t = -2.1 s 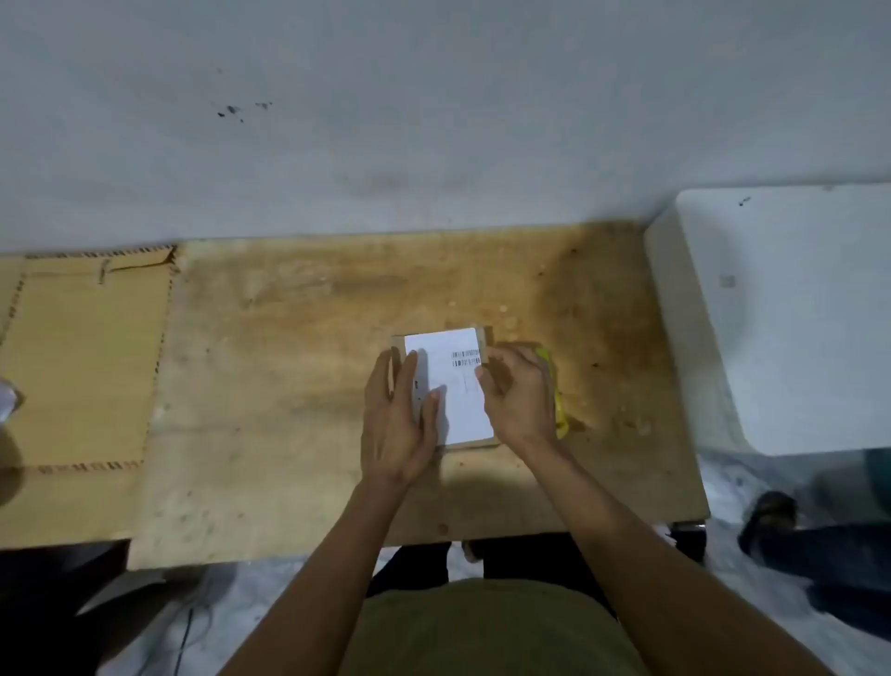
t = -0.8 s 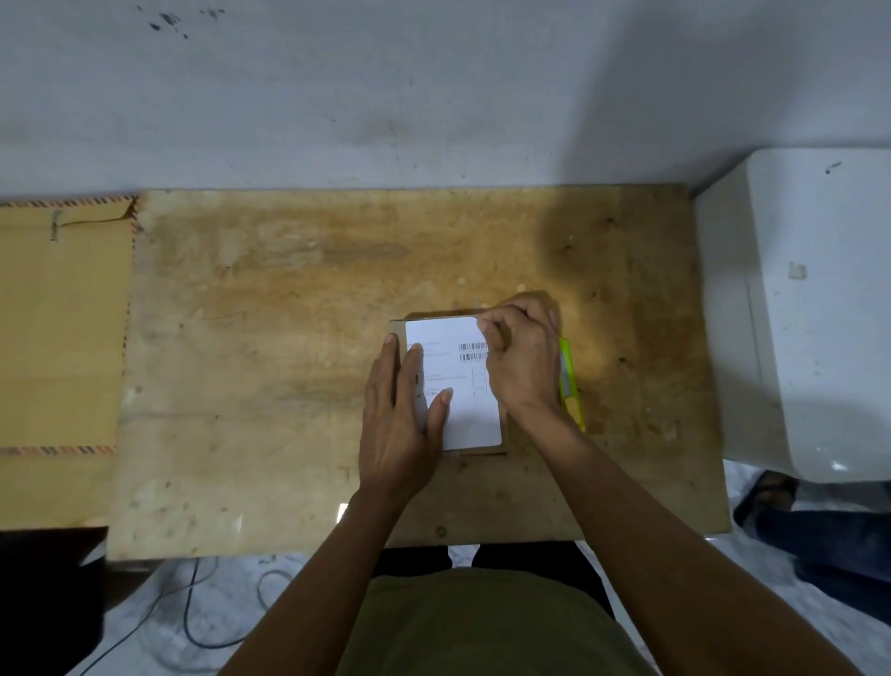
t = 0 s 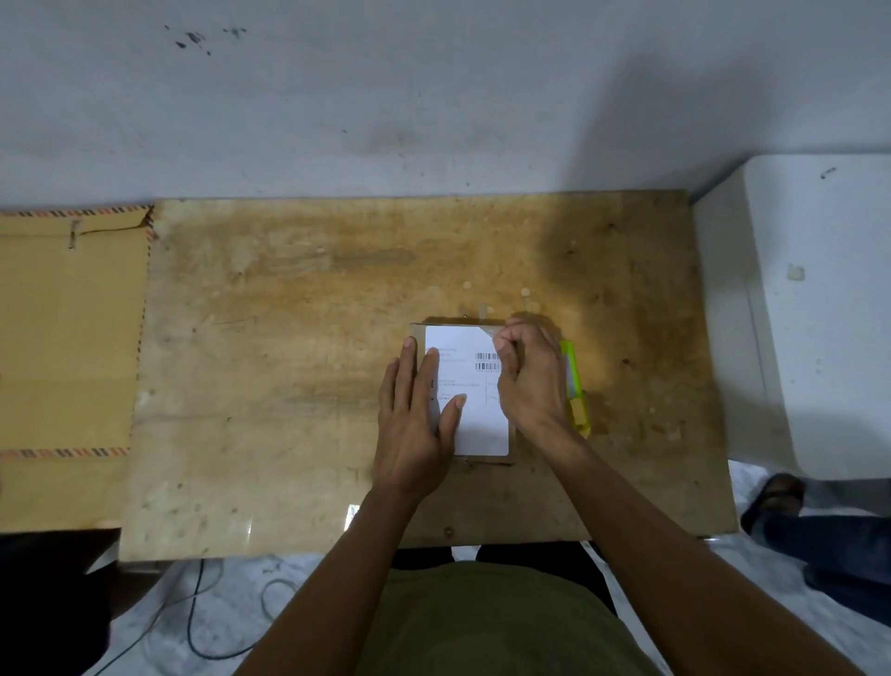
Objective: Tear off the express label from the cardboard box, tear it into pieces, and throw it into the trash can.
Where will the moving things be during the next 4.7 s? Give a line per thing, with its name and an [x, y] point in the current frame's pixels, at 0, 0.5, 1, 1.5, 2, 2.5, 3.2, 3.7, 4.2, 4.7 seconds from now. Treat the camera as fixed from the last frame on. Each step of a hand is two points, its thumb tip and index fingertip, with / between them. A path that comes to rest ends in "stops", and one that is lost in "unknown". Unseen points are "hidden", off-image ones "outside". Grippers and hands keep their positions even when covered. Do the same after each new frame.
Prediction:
white shipping label: [468, 390] [469, 391] [476, 399] [483, 414] [495, 414] [498, 408] [615, 382] [571, 382] [610, 420] [723, 491]
left hand: [455, 398]/[428, 353] [456, 397]/[431, 351] [456, 397]/[418, 349] [422, 389]/[423, 353] [425, 391]/[421, 352] [425, 388]/[419, 351] [431, 391]/[422, 352] [432, 390]/[421, 355] [555, 395]/[526, 328] [637, 449]/[640, 396]
right hand: [503, 343]/[499, 347] [498, 348]/[496, 356] [521, 337]/[518, 346] [530, 343]/[522, 349] [550, 364]/[534, 371] [570, 388]/[558, 394] [704, 371]/[677, 375] [641, 371]/[626, 384] [700, 378]/[696, 396] [721, 496]/[794, 398]

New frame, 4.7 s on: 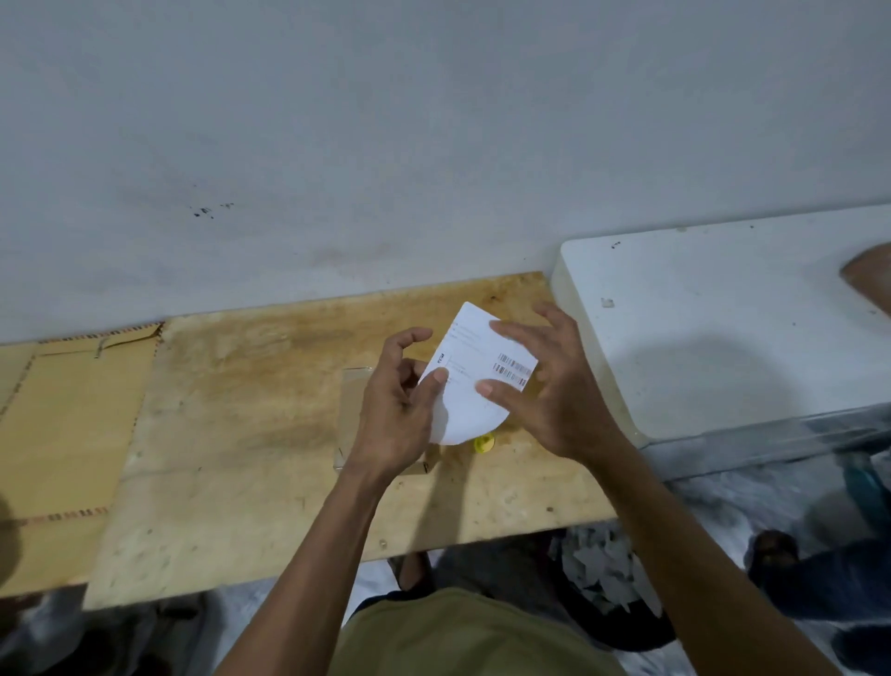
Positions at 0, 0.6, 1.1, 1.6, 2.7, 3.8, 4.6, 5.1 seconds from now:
white shipping label: [475, 372] [473, 397] [456, 394] [376, 357] [427, 393] [472, 456] [638, 578] [618, 572]
left hand: [439, 368]/[429, 334] [458, 398]/[456, 390] [447, 376]/[448, 380] [341, 325]/[340, 337] [379, 359]/[379, 366] [452, 427]/[450, 428] [711, 578]/[712, 584] [665, 560]/[657, 545]
right hand: [485, 383]/[503, 318] [489, 401]/[482, 390] [494, 374]/[489, 377] [527, 323]/[518, 333] [409, 353]/[413, 361] [620, 536]/[615, 557] [790, 624]/[784, 632] [702, 568]/[708, 570]

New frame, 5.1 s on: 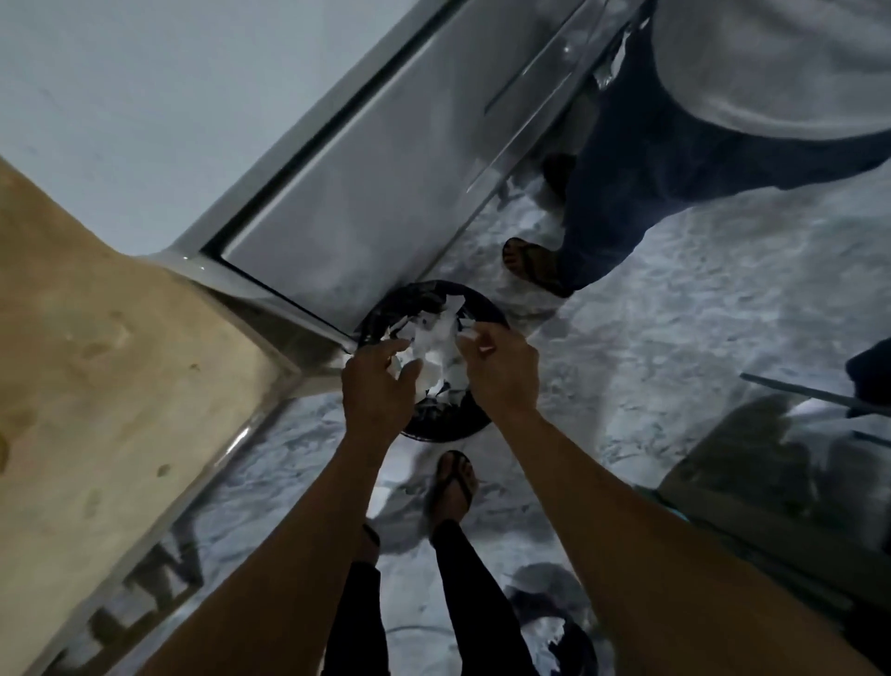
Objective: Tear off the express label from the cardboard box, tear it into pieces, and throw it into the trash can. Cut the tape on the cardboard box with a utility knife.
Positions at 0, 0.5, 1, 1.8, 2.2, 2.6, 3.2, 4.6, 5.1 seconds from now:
left hand: [421, 360]/[410, 347] [412, 376]/[393, 356] outside outside outside outside outside outside outside
right hand: [463, 335]/[476, 328] [475, 342]/[490, 324] [272, 510]/[299, 432] outside outside outside outside outside outside

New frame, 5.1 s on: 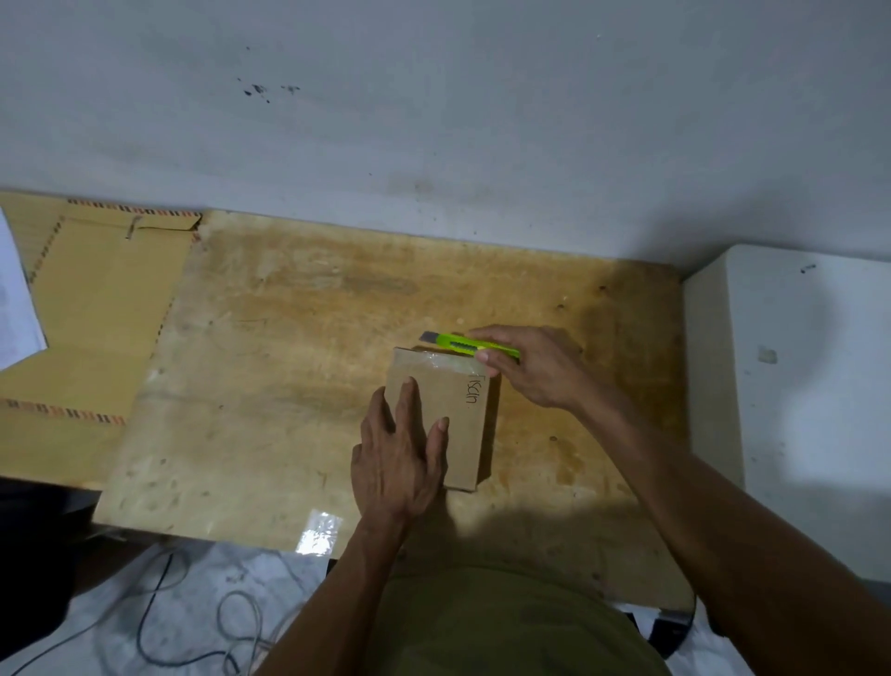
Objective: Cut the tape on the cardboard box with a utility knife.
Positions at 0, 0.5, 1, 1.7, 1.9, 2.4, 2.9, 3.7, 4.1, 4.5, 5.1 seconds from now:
small brown cardboard box: [437, 418] [437, 418] [437, 418] [437, 418] [437, 418] [437, 418] [437, 418] [432, 420] [422, 417] stops
yellow-green utility knife: [476, 347] [451, 346] [459, 351] [490, 361] [503, 362] [552, 376] [516, 406] [504, 427] [477, 370] [486, 372] [490, 438]
left hand: [442, 421]/[406, 383] [440, 420]/[406, 383] [441, 421]/[405, 382] [442, 421]/[404, 382] [442, 422]/[405, 383] [445, 423]/[407, 383] [440, 424]/[408, 384] [421, 409]/[419, 340] [395, 431]/[357, 373] [399, 436]/[374, 373] [415, 432]/[402, 369]
right hand: [480, 347]/[469, 328] [454, 339]/[439, 320] [469, 346]/[453, 333] [495, 358]/[479, 341] [513, 359]/[496, 343] [557, 378]/[542, 353] [515, 417]/[510, 410] [499, 436]/[503, 431] [475, 373]/[476, 369] [482, 379]/[482, 374] [493, 439]/[505, 409]

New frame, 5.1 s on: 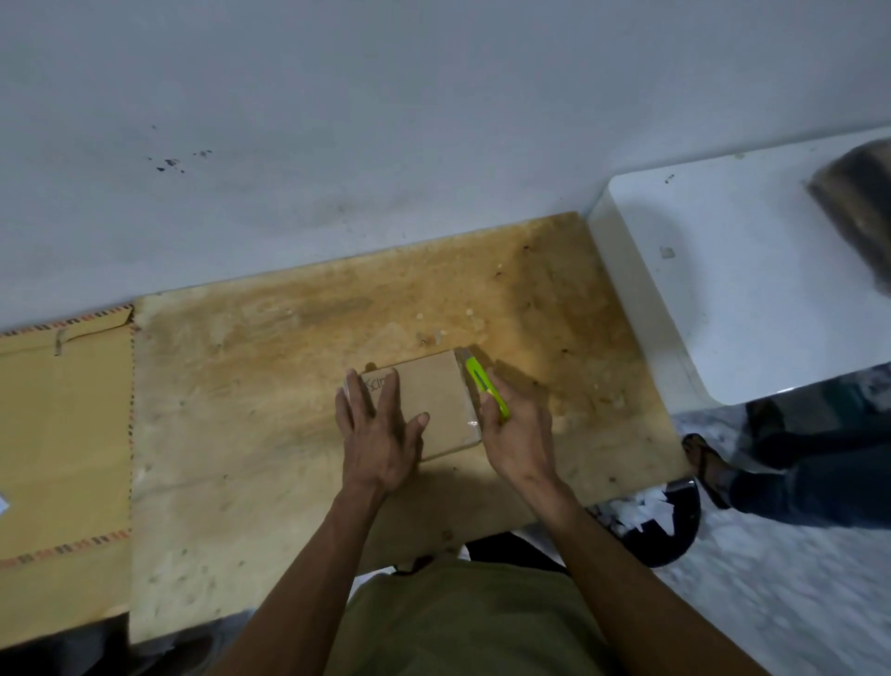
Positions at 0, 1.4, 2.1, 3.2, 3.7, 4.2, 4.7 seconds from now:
yellow-green utility knife: [487, 389] [483, 393] [487, 423] [537, 450] [533, 380] [519, 359] [520, 372]
right hand: [490, 392]/[489, 365] [485, 394]/[482, 369] [489, 427]/[482, 399] [535, 447]/[532, 468] [539, 390]/[522, 377] [521, 369]/[520, 363] [497, 376]/[496, 363]

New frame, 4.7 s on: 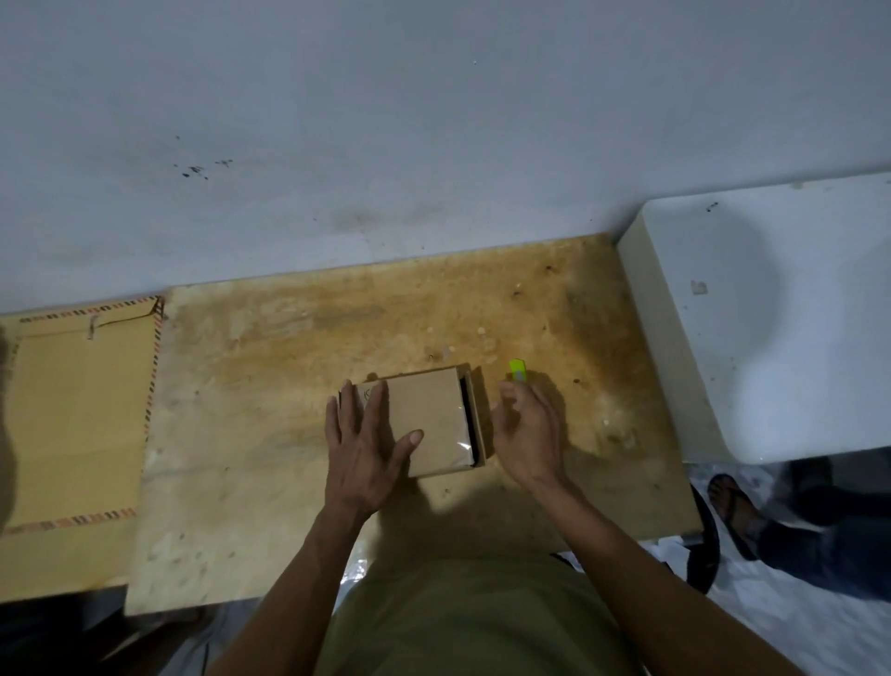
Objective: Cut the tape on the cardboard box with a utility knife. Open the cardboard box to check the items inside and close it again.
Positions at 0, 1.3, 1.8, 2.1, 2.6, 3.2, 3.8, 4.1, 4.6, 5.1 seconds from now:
small brown cardboard box: [416, 424] [390, 447] [387, 416] [387, 405] [396, 403] [395, 407] [392, 414] [394, 411] [396, 405] [397, 401]
left hand: [418, 434]/[378, 383] [305, 438]/[300, 401] [311, 355]/[307, 345] [366, 374]/[340, 348] [369, 369]/[342, 335] [349, 380]/[320, 345] [357, 439]/[347, 405] [374, 446]/[368, 426] [355, 414]/[357, 396] [361, 407]/[320, 368]
right hand: [497, 404]/[498, 390] [460, 417]/[457, 395] [455, 333]/[457, 316] [425, 345]/[430, 323] [424, 358]/[436, 324] [442, 365]/[454, 330] [435, 415]/[442, 390] [425, 422]/[428, 404] [425, 385]/[422, 374] [432, 372]/[442, 354]

